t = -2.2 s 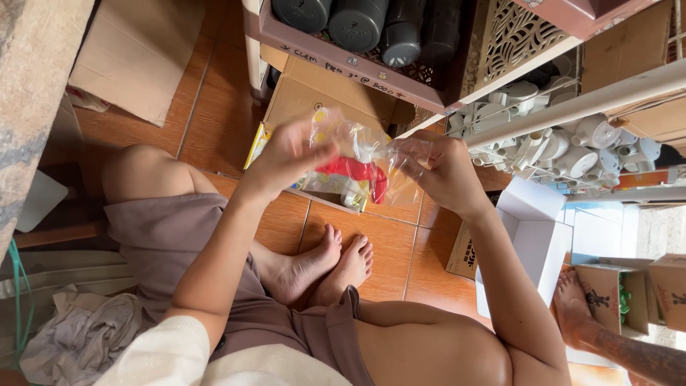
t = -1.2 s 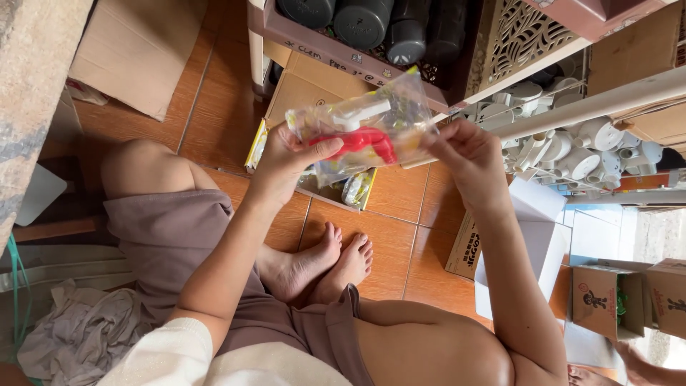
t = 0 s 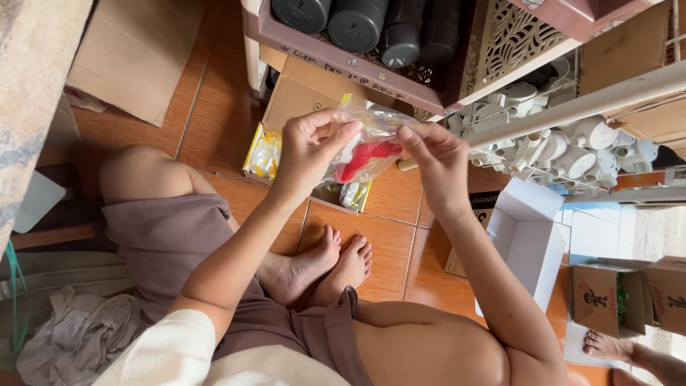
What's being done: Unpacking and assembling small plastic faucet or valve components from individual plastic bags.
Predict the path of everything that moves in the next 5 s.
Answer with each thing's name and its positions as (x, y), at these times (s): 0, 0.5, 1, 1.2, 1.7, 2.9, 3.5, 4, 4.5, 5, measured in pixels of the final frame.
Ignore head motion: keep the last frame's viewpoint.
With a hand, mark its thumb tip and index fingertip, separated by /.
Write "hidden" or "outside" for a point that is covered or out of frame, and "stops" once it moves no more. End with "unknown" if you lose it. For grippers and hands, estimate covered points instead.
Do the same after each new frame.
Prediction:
red faucet in clear plastic bag: (366, 150) (364, 145) (372, 163) (368, 169) (403, 132) (383, 144) (394, 136) (385, 137) (387, 113) (413, 57)
left hand: (358, 123)/(362, 123) (348, 117)/(351, 118) (414, 138)/(404, 111) (417, 129)/(404, 136) (391, 132)/(375, 69) (368, 88)/(384, 73) (391, 128)/(390, 104) (394, 122)/(397, 104) (426, 79)/(406, 72) (396, 82)/(404, 47)
right hand: (402, 128)/(398, 126) (400, 140)/(403, 137) (382, 158)/(386, 144) (382, 162)/(386, 150) (426, 135)/(428, 124) (405, 148)/(408, 122) (419, 139)/(424, 119) (413, 163)/(410, 154) (431, 94)/(409, 103) (450, 76)/(467, 30)

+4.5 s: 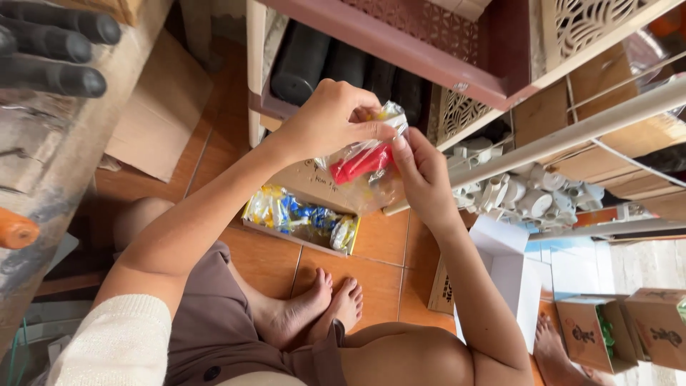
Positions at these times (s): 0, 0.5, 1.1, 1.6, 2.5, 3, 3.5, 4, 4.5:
red faucet in clear plastic bag: (367, 159) (383, 118) outside hidden outside outside outside outside outside
left hand: (395, 132)/(379, 126) (371, 137)/(376, 111) outside unknown
right hand: (400, 142)/(385, 149) (412, 131)/(422, 96) outside unknown

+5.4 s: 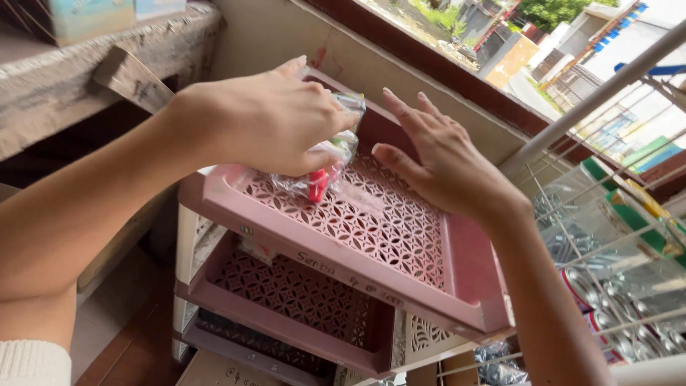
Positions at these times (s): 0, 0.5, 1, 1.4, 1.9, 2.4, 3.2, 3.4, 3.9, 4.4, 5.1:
left hand: (328, 156)/(321, 139) (376, 200)/(379, 183) unknown
right hand: (375, 149)/(383, 93) (401, 251)/(415, 204) (355, 305)/(382, 300) outside outside outside outside outside/(274, 378) outside/(279, 384) outside outside

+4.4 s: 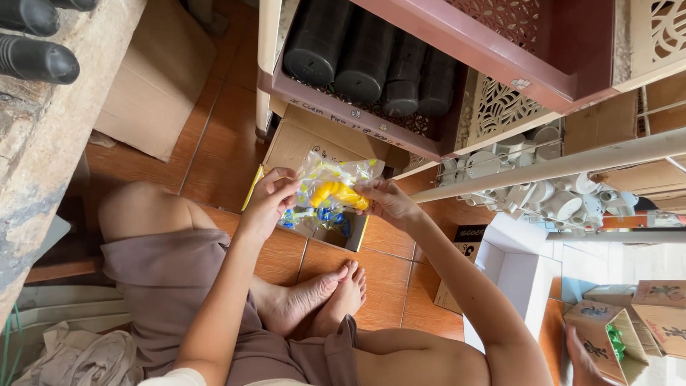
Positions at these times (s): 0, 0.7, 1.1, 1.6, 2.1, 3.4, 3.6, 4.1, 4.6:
yellow faucet with white handle: (337, 191) (341, 183) (341, 186) (312, 165) (314, 156) (302, 191) (308, 196) (333, 199) (342, 207)
clear plastic bag with yellow print: (338, 180) (339, 174) (342, 176) (352, 156) (326, 216) (317, 252) stops
left hand: (302, 184)/(296, 179) (304, 185)/(304, 184) (316, 199)/(314, 194) (302, 168)/(302, 161) (303, 159)/(313, 143) (309, 188)/(317, 169) (313, 191)/(319, 171) (335, 197)/(340, 176) (339, 202)/(342, 179)
right hand: (359, 187)/(355, 190) (364, 180)/(361, 181) (356, 180)/(353, 180) (365, 173)/(363, 173) (352, 217)/(361, 209) (298, 193)/(302, 177) (304, 200)/(307, 181) (325, 205)/(333, 184) (331, 214)/(338, 190)

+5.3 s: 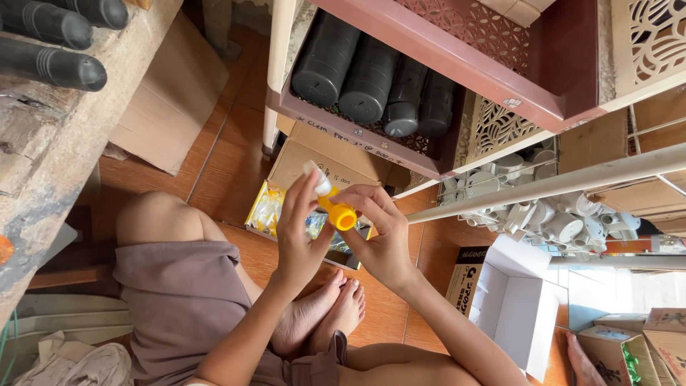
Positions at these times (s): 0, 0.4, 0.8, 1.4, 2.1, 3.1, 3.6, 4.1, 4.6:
yellow faucet with white handle: (338, 211) (337, 215) (335, 206) (319, 205) (344, 202) (348, 200) (339, 204) stops
left hand: (338, 213)/(312, 169) (345, 210)/(323, 178) (346, 215)/(337, 192) (326, 211)/(314, 192) (352, 215)/(341, 201) (354, 215)/(344, 206) (345, 213)/(336, 198) stops
right hand: (331, 220)/(333, 199) (331, 221)/(331, 197) (331, 219)/(334, 191) (331, 222)/(332, 192) (351, 206)/(348, 196) (350, 202)/(349, 187) (330, 219)/(330, 206) (335, 214)/(334, 193) (340, 210)/(343, 188)

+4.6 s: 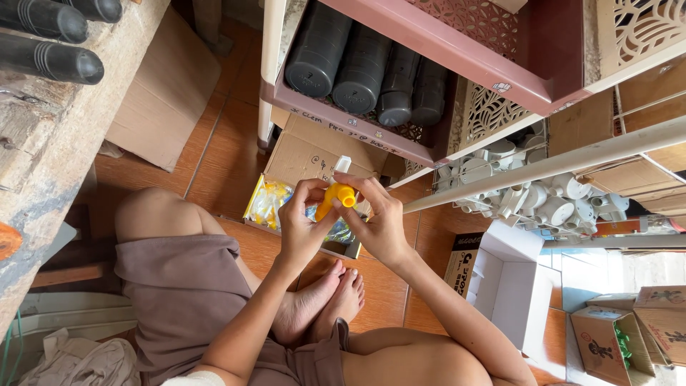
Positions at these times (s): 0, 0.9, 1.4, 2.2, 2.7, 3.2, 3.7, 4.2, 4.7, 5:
yellow faucet with white handle: (338, 195) (339, 195) (326, 189) (327, 185) (327, 185) (345, 192) (351, 196) (354, 196) (359, 198) (362, 204)
left hand: (342, 201)/(328, 187) (343, 203)/(338, 183) (329, 198)/(336, 180) (318, 192)/(337, 182) (321, 193)/(335, 178) (347, 202)/(344, 177) (349, 203)/(351, 181) (350, 204)/(356, 184) (359, 209)/(354, 190) (367, 213)/(366, 196)
right hand: (336, 202)/(338, 179) (336, 201)/(341, 170) (351, 187)/(368, 163) (332, 201)/(348, 179) (331, 203)/(347, 183) (350, 197)/(346, 180) (362, 188)/(352, 171) (365, 184)/(352, 173) (351, 190)/(344, 181) (344, 197)/(336, 184)

